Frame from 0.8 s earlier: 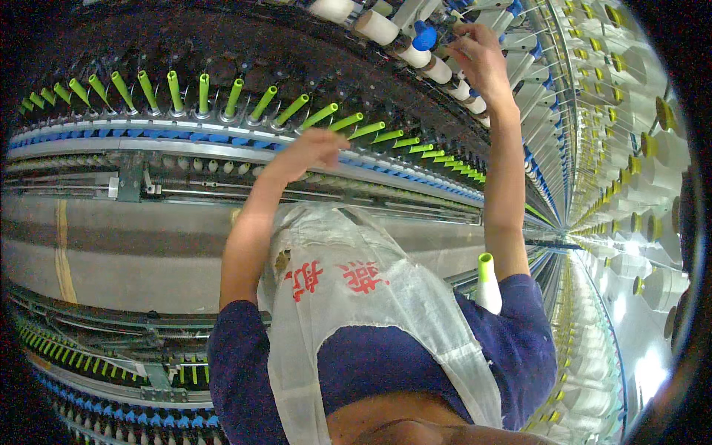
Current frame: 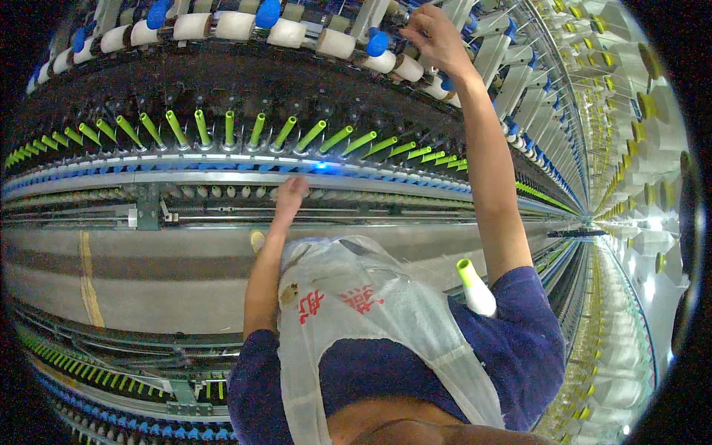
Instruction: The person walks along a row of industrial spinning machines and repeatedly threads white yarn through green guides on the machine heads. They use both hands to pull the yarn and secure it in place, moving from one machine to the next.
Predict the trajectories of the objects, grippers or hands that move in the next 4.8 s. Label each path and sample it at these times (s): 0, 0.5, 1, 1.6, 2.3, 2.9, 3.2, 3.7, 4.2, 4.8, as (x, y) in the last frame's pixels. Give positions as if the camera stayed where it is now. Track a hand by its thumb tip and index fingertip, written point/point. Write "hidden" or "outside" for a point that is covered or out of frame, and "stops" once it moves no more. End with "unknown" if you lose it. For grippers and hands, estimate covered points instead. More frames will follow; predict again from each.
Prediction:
green plastic bobbin tube: hidden hidden hidden (320, 134) (329, 139) (327, 110) (308, 119) (343, 164) (158, 225) (182, 205)
left hand: (302, 178)/(305, 178) (377, 93)/(383, 96) (371, 85)/(376, 100) (356, 216)/(350, 221) (336, 145)/(324, 135) (333, 105)/(310, 79) (323, 118)/(305, 96) (343, 155)/(352, 153) (163, 228)/(159, 219) (185, 197)/(184, 195)
right hand: (408, 40)/(411, 34) (413, 38)/(413, 34) (374, 193)/(377, 190) (412, 292)/(411, 291) (318, 220)/(318, 216) (400, 141)/(388, 129) (360, 151)/(349, 134) (378, 127)/(380, 130) (370, 156)/(365, 152) (316, 177)/(313, 165)

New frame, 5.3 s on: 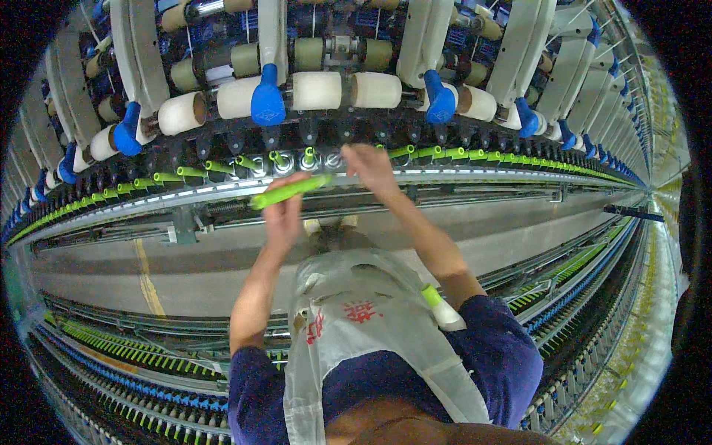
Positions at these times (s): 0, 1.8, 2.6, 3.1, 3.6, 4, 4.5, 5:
green plastic bobbin tube: (291, 190) (341, 150) hidden hidden hidden hidden hidden hidden
left hand: (297, 192)/(296, 180) (358, 145)/(358, 141) (432, 231)/(429, 226) (556, 210)/(553, 207) (554, 220)/(551, 218) (578, 210)/(577, 208) (591, 210)/(590, 209) (601, 205)/(600, 203)
right hand: (344, 152)/(344, 155) (417, 239)/(416, 234) (487, 291)/(489, 289) (508, 299)/(506, 300) (552, 276)/(550, 277) (574, 262)/(573, 263) (589, 250)/(588, 252) (601, 242)/(599, 243)

